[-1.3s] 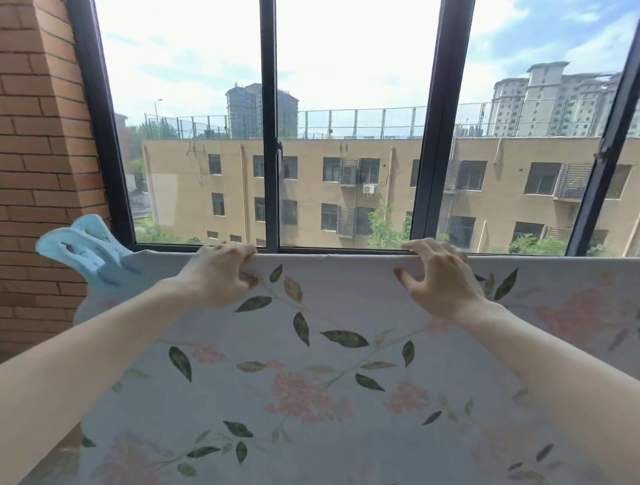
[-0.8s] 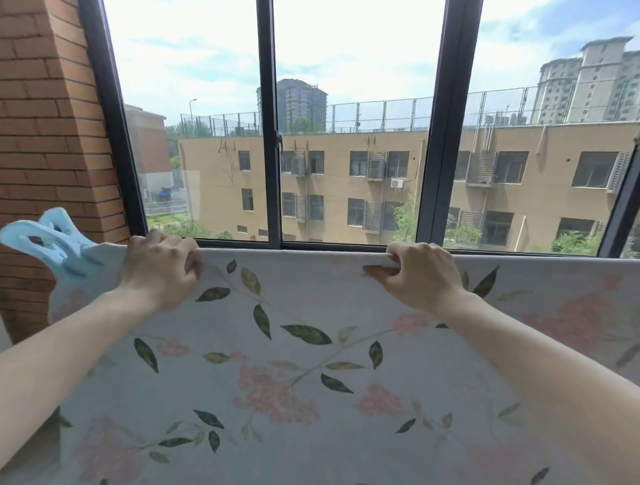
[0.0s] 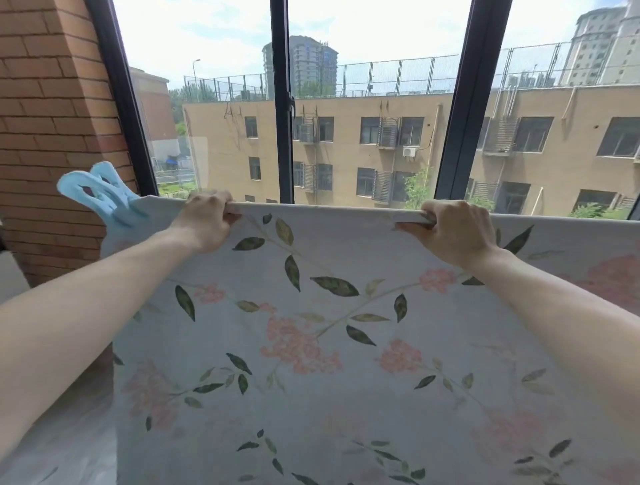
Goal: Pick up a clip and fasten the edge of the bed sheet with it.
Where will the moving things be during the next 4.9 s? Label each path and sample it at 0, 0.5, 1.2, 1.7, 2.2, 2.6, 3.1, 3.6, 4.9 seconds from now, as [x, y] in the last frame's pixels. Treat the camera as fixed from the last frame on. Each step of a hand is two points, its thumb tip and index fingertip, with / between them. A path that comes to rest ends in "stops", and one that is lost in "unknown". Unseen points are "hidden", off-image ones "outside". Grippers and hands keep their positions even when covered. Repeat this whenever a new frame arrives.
floral bed sheet on drying rack: [375, 350] [382, 328] [390, 311] [465, 307] [495, 305] [484, 304] [484, 307] [486, 308] [370, 307]
left hand: [236, 211]/[229, 213] [256, 193]/[252, 192] [339, 210]/[342, 205] [533, 210]/[512, 211] [543, 203]/[515, 215] [529, 199]/[503, 210] [519, 202]/[497, 210] [498, 206]/[486, 203] [235, 222]/[231, 187]
right hand: [396, 225]/[432, 230] [389, 207]/[423, 211] [471, 223]/[484, 205] outside outside outside outside outside [375, 230]/[383, 195]

